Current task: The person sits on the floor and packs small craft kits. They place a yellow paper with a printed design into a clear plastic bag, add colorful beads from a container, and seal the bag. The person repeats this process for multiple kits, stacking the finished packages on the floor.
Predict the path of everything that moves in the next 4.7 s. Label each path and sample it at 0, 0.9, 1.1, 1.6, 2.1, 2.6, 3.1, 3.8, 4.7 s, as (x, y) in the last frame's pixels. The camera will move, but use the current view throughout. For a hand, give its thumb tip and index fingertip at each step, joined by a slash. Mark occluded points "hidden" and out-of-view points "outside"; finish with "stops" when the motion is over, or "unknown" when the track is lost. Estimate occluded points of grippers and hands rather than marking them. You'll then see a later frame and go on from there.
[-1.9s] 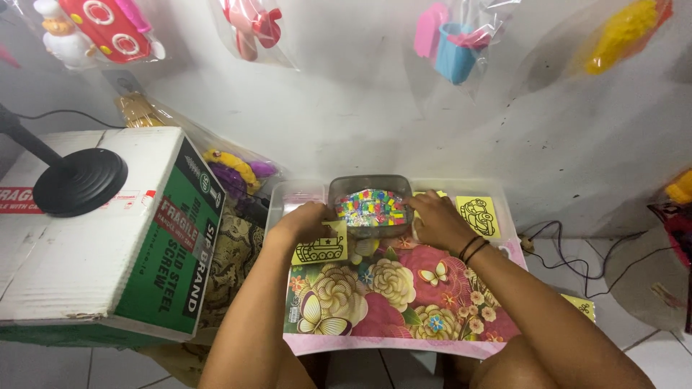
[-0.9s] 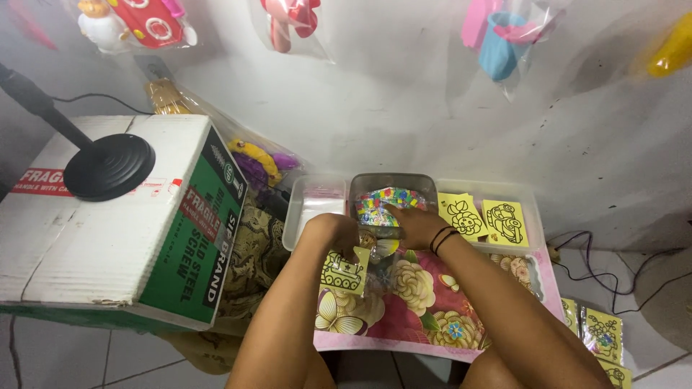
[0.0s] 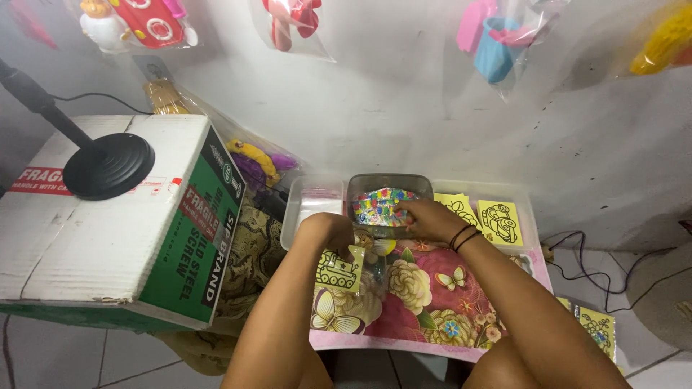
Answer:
clear bag with yellow tank card: (341, 270) (339, 272) (342, 260) (355, 253) (361, 253) (371, 256) (375, 257) (381, 256) (389, 262)
small strip of colorful beads: hidden hidden hidden hidden (407, 237) (395, 231) (393, 231) (391, 239) (397, 243)
left hand: (351, 262)/(345, 250) (349, 262)/(345, 252) (355, 256)/(353, 244) (366, 244)/(368, 240) (371, 241)/(370, 238) (381, 243)/(380, 240) (385, 240)/(384, 233) (386, 247)/(382, 238) (387, 254)/(391, 242)
right hand: (408, 231)/(394, 212) (423, 210)/(429, 204) (424, 225)/(427, 222) (422, 241)/(424, 240) (414, 238)/(415, 241) (406, 237)/(407, 214) (403, 238)/(398, 229) (403, 245)/(401, 235) (407, 245)/(404, 240)

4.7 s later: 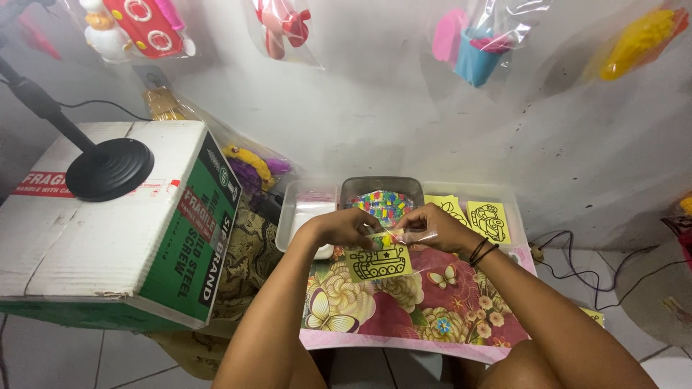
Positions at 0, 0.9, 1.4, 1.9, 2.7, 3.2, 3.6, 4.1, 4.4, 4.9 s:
clear bag with yellow tank card: (379, 258) (385, 258) (383, 256) (373, 250) (341, 220) (338, 224) (337, 226) (339, 227) (339, 227) (351, 221)
small strip of colorful beads: (387, 240) (383, 237) (376, 237) (367, 232) (328, 208) (327, 211) (327, 212) (329, 213) (328, 212) (338, 208)
left hand: (378, 251)/(381, 239) (373, 254)/(382, 243) (374, 252)/(382, 241) (360, 246)/(372, 230) (335, 223)/(336, 211) (328, 223)/(336, 208) (327, 225)/(336, 212) (328, 225)/(336, 211) (329, 224)/(336, 211) (341, 222)/(344, 210)
right hand: (396, 241)/(393, 237) (389, 238)/(392, 234) (385, 239)/(384, 234) (383, 233)/(385, 233) (381, 253)/(366, 242) (361, 257)/(363, 252) (356, 261)/(364, 254) (347, 258)/(359, 253) (340, 254)/(354, 250) (363, 244)/(372, 229)

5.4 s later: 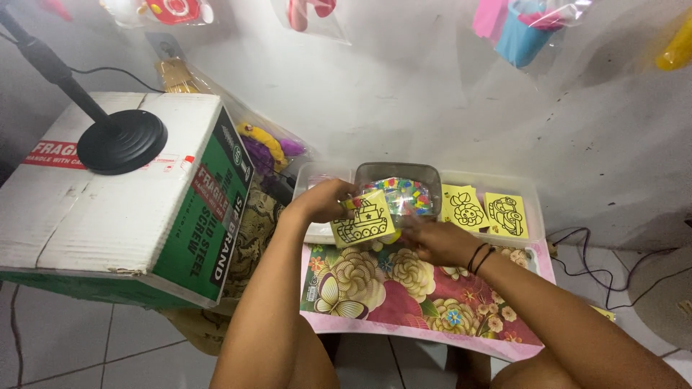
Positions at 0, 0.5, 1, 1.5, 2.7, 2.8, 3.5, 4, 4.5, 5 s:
clear bag with yellow tank card: (363, 219) (358, 224) (357, 225) (357, 224) (359, 224) (363, 223) (395, 237) (395, 235) (394, 231) (392, 229)
small strip of colorful beads: (355, 203) (351, 207) (352, 209) (351, 208) (354, 207) (356, 208) (380, 220) (386, 216) stops
left hand: (353, 216)/(359, 203) (347, 222)/(358, 207) (347, 220)/(356, 207) (346, 219)/(357, 207) (349, 220)/(360, 205) (353, 221)/(363, 207) (385, 237)/(399, 219) (400, 247)/(414, 219) (400, 244)/(412, 216) (398, 240)/(407, 213)
right hand: (417, 254)/(412, 250) (425, 256)/(429, 257) (435, 260)/(431, 255) (430, 264)/(427, 263) (419, 244)/(420, 240) (428, 230)/(424, 224) (435, 224)/(432, 213) (422, 238)/(420, 227) (422, 235)/(419, 220) (431, 218)/(430, 211)

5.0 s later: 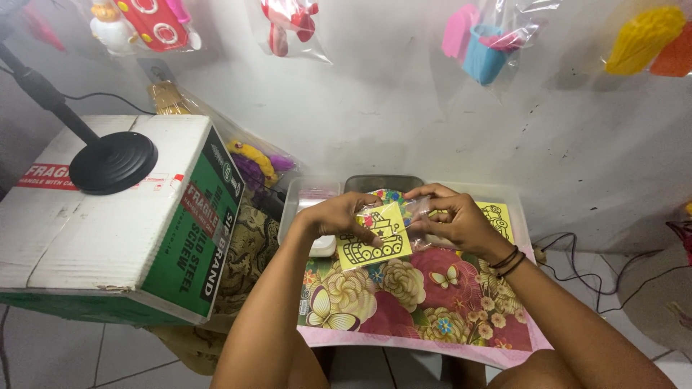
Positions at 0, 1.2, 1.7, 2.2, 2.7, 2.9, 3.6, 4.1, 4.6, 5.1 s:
clear bag with yellow tank card: (374, 237) (375, 234) (375, 233) (381, 204) (393, 219) (396, 219) (403, 209) (401, 213) (397, 222) (395, 224)
small strip of colorful beads: (364, 221) (365, 219) (365, 219) (359, 197) (374, 231) (378, 232) (386, 223) (386, 228) (381, 233) (380, 240)
left hand: (380, 247)/(389, 221) (384, 245)/(391, 217) (380, 237)/(387, 211) (389, 214)/(382, 192) (384, 220)/(387, 202) (376, 232)/(383, 217) (385, 234)/(390, 217) (385, 208)/(388, 200) (383, 200)/(383, 197) (386, 203)/(388, 200)
right hand: (411, 225)/(410, 218) (422, 207)/(404, 228) (423, 206)/(389, 232) (430, 190)/(437, 157) (414, 215)/(441, 155) (418, 216)/(443, 156) (423, 206)/(447, 150) (424, 211)/(442, 158) (421, 210)/(430, 161) (421, 212)/(432, 160)

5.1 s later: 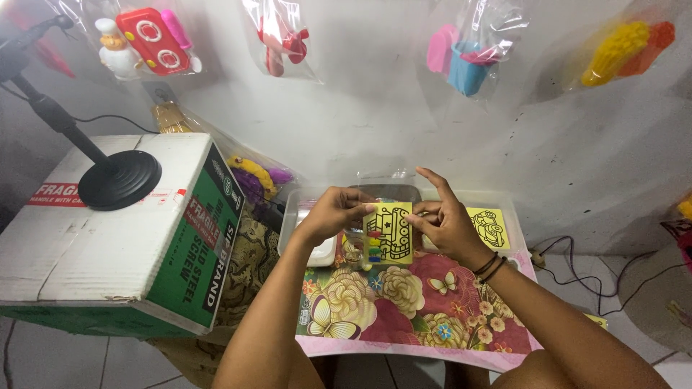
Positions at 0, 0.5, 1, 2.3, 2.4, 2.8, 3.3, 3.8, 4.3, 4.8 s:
left hand: (379, 211)/(381, 208) (377, 212)/(379, 207) (379, 209)/(381, 206) (376, 209)/(377, 198) (371, 210)/(369, 186) (369, 212)/(361, 188) (367, 212)/(370, 204) (359, 224)/(369, 224) (373, 228)/(366, 239) (375, 227)/(366, 241)
right hand: (413, 218)/(422, 169) (414, 220)/(423, 168) (415, 219)/(424, 167) (417, 217)/(423, 167) (419, 215)/(423, 169) (418, 212)/(411, 187) (415, 216)/(408, 202) (413, 222)/(407, 219) (413, 217)/(408, 206) (408, 225)/(403, 209)

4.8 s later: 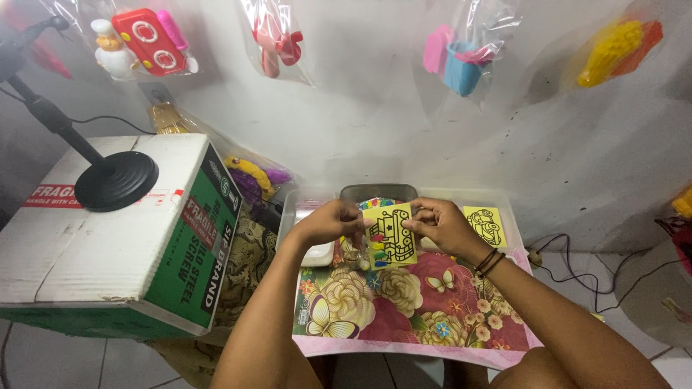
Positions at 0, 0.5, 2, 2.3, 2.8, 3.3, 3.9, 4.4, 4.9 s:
clear bag with yellow tank card: (390, 236) (389, 241) (387, 262) (388, 261) (384, 260) (417, 245) (540, 258) (598, 316) outside
small strip of colorful beads: (378, 251) (378, 257) (374, 274) (374, 273) (370, 272) (412, 263) (524, 267) (577, 323) outside
left hand: (372, 225)/(363, 240) (371, 226)/(362, 245) (375, 245)/(376, 241) (374, 240)/(373, 238) (374, 236)/(371, 237) (372, 243)/(377, 240) (343, 251)/(338, 248) (342, 245)/(344, 240) (330, 241)/(332, 242)
right hand: (405, 224)/(400, 208) (401, 226)/(400, 215) (397, 238)/(396, 245) (398, 238)/(401, 245) (398, 246)/(393, 243) (426, 219)/(423, 216) (567, 240)/(560, 250) (635, 309)/(627, 311) outside

